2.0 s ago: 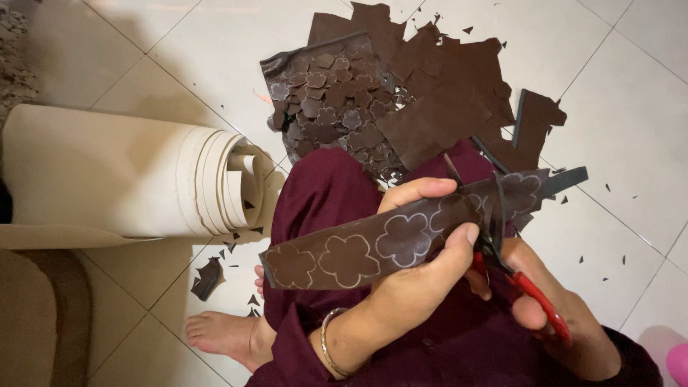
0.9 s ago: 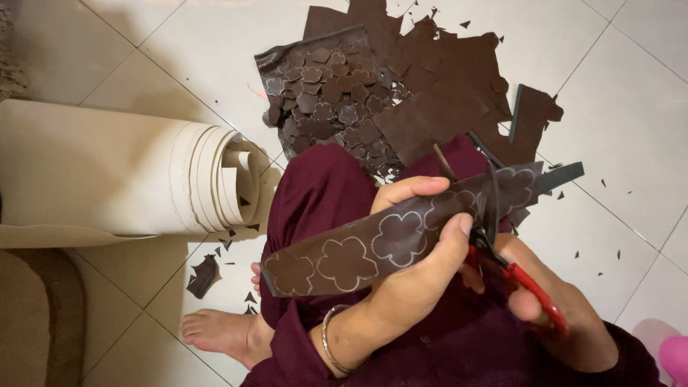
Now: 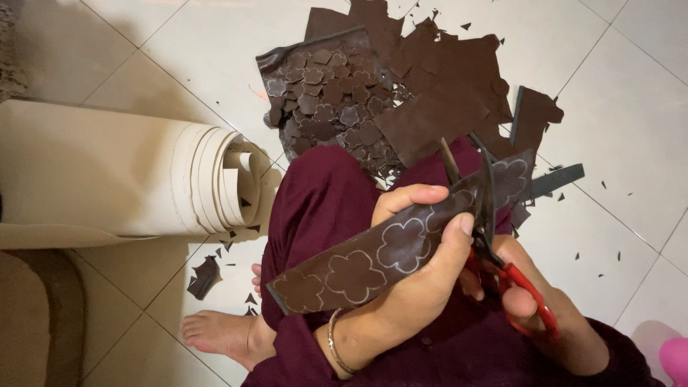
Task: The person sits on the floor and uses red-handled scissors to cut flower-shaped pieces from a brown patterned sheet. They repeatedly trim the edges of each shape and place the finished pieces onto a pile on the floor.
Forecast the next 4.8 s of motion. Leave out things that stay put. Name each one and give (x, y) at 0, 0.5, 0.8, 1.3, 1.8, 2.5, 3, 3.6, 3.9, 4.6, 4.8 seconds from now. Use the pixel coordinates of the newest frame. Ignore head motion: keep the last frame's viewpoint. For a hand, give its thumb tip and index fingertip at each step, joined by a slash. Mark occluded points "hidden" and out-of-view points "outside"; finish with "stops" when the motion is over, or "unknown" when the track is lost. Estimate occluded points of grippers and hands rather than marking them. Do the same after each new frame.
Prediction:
red-handled scissors: (485, 247) (485, 254) (486, 253) (483, 253) (481, 247) (473, 239) (466, 250) (516, 225) (495, 209) (535, 182) (519, 213)
brown strip with flower outlines: (402, 241) (402, 243) (404, 244) (401, 243) (396, 240) (409, 204) (412, 209) (402, 206) (402, 202) (368, 191) (368, 191)
brown flower-shaped cutout: hidden hidden hidden hidden hidden hidden hidden hidden (464, 229) (462, 198) (456, 184)
left hand: (466, 230)/(436, 191) (466, 229)/(435, 194) (465, 231)/(434, 196) (463, 229)/(433, 195) (457, 224)/(429, 191) (454, 204)/(437, 177) (453, 211)/(443, 189) (442, 216)/(437, 192) (453, 218)/(452, 192) (452, 197)/(448, 188) (452, 197)/(439, 181)
right hand: (531, 302)/(460, 258) (525, 305)/(466, 286) (524, 305)/(471, 292) (525, 303)/(480, 294) (527, 294)/(485, 294) (507, 260)/(461, 279) (498, 259)/(459, 289) (488, 250)/(488, 257) (478, 229)/(480, 231) (512, 211)/(496, 201) (517, 265)/(479, 202)

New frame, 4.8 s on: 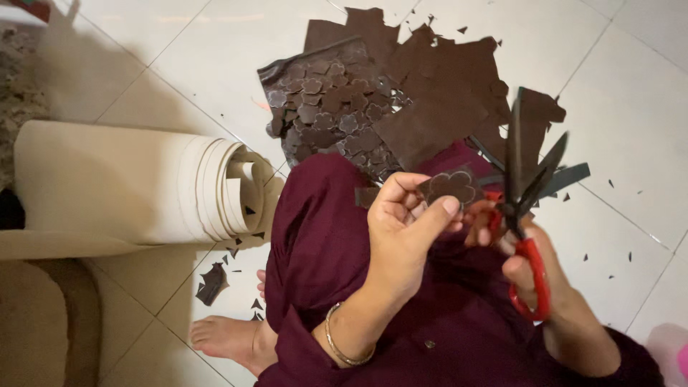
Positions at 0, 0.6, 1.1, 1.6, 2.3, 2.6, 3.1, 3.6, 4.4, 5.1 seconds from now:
red-handled scissors: (516, 215) (481, 244) (485, 245) (489, 242) (496, 242) (492, 245) (495, 243) (500, 247) (492, 247) (488, 245)
brown flower-shaped cutout: (450, 188) (447, 198) (448, 201) (444, 202) (445, 200) (450, 204) (448, 205) (442, 204) (438, 204) (442, 197)
left hand: (446, 201)/(434, 185) (451, 210)/(432, 200) (451, 216)/(430, 205) (448, 217)/(426, 202) (447, 213)/(428, 188) (455, 219)/(444, 188) (453, 223)/(446, 188) (442, 219)/(439, 193) (454, 213)/(444, 195) (451, 208)/(439, 186)
right hand: (513, 267)/(478, 205) (488, 294)/(447, 247) (501, 299)/(451, 246) (516, 294)/(459, 254) (531, 292)/(480, 270) (528, 301)/(457, 263) (534, 297)/(477, 274) (545, 292)/(488, 277) (534, 300)/(487, 280) (516, 298)/(481, 281)

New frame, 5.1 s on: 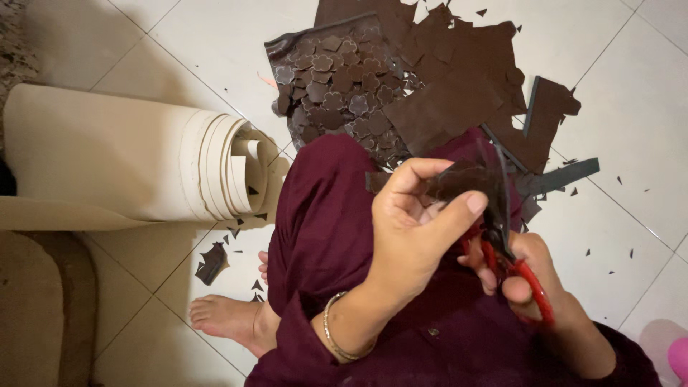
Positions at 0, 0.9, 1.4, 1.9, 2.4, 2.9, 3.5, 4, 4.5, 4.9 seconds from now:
red-handled scissors: (499, 236) (492, 239) (491, 239) (517, 221) (503, 231) (504, 234) (507, 234) (513, 232) (502, 186) (487, 182)
brown flower-shaped cutout: (460, 185) (453, 188) (451, 182) (447, 182) (470, 192) (472, 198) (469, 197) (474, 196) (467, 153) (447, 152)
left hand: (469, 197)/(458, 174) (469, 199)/(452, 166) (467, 194)/(453, 165) (459, 194)/(458, 182) (481, 207)/(471, 179) (484, 212)/(469, 185) (480, 214)/(469, 186) (485, 209)/(470, 182) (482, 169)/(466, 140) (463, 165)/(446, 136)
right hand: (527, 291)/(487, 273) (526, 295)/(467, 269) (526, 287)/(472, 272) (540, 280)/(473, 219) (526, 298)/(476, 256) (532, 292)/(489, 268) (557, 294)/(486, 259) (567, 291)/(482, 250) (555, 225)/(492, 213) (536, 231)/(485, 218)

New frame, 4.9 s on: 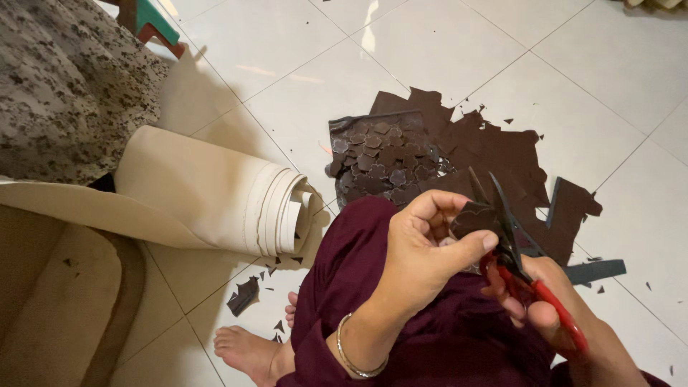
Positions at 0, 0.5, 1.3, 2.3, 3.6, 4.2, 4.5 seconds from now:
red-handled scissors: (510, 258) (498, 251) (529, 227) (501, 285) (499, 286) (529, 260) (526, 222)
brown flower-shaped cutout: (474, 221) (464, 220) (453, 235) (468, 240) (470, 245) (464, 238) (472, 226)
left hand: (488, 234)/(474, 209) (479, 233)/(466, 210) (452, 244)/(462, 223) (479, 248)/(471, 223) (480, 253)/(467, 228) (469, 239)/(459, 227) (465, 230)/(457, 222)
right hand: (555, 306)/(507, 295) (542, 293)/(498, 286) (488, 252)/(484, 234) (508, 334)/(465, 291) (522, 329)/(489, 322) (529, 304)/(492, 277) (483, 253)/(488, 232)

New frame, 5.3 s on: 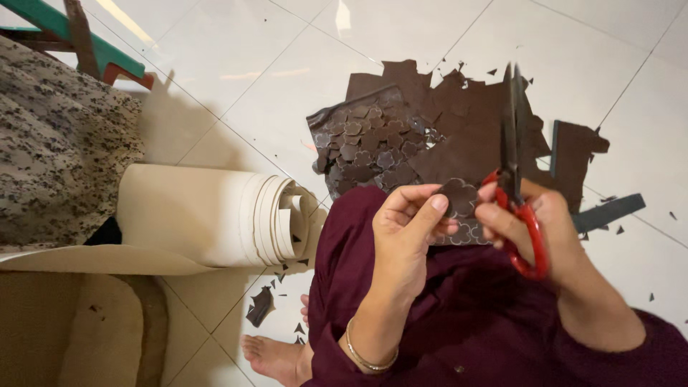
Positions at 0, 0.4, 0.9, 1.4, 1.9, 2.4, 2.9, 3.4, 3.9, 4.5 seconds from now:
red-handled scissors: (512, 181) (513, 194) (551, 198) (560, 208) (561, 191) (579, 187) (589, 186) (642, 181) (637, 184) outside
brown strip with flower outlines: (462, 233) (462, 233) (462, 233) (455, 226) (503, 216) (490, 228) (474, 211) (511, 193) (511, 192) (559, 165)
brown flower-shaped cutout: (457, 199) (471, 202) (356, 155) hidden hidden hidden hidden hidden hidden hidden
narrow dark offcut strip: hidden hidden (497, 214) (510, 203) (529, 150) (531, 150) (558, 147) (633, 134) (627, 134) outside
left hand: (440, 199)/(441, 191) (448, 204)/(457, 192) (377, 155)/(357, 140) (466, 235)/(456, 211) (486, 236)/(492, 203) (471, 241)/(484, 192) outside (628, 386)/(671, 360) outside outside
right hand: (482, 208)/(481, 203) (478, 223)/(480, 218) (521, 218)/(519, 216) (532, 231)/(529, 225) (542, 224)/(516, 218) (528, 213)/(529, 201) (535, 207)/(541, 193) (577, 199)/(580, 191) (578, 199)/(583, 180) (636, 201)/(630, 198)

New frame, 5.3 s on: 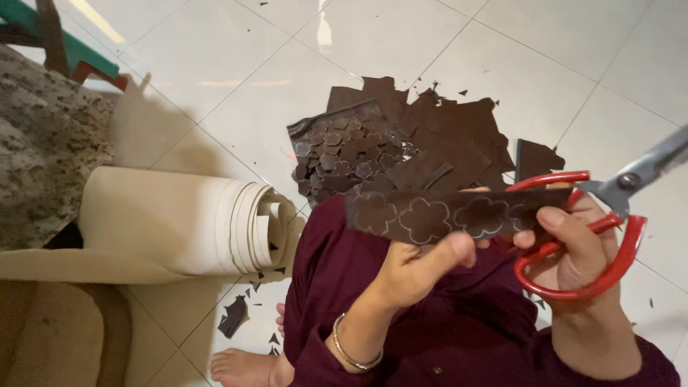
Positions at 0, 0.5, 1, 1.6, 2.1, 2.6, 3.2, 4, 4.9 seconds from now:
red-handled scissors: (613, 193) (620, 204) (614, 216) (503, 244) (477, 270) (484, 272) stops
brown strip with flower outlines: (454, 214) (468, 211) (453, 230) (400, 235) (411, 239) (414, 243) (413, 247) (413, 247) (397, 253)
left hand: (468, 240)/(475, 209) (437, 220)/(448, 189) (456, 246)/(462, 194) (443, 227)/(432, 183) (456, 230)/(447, 191) (459, 236)/(434, 183) stops
right hand: (549, 212)/(530, 200) (554, 210)/(558, 198) (544, 230)/(548, 212) (489, 287)/(466, 237) (493, 326)/(452, 267) (514, 320)/(460, 291) (516, 319)/(466, 293) (514, 321)/(457, 294) (509, 319)/(465, 296)

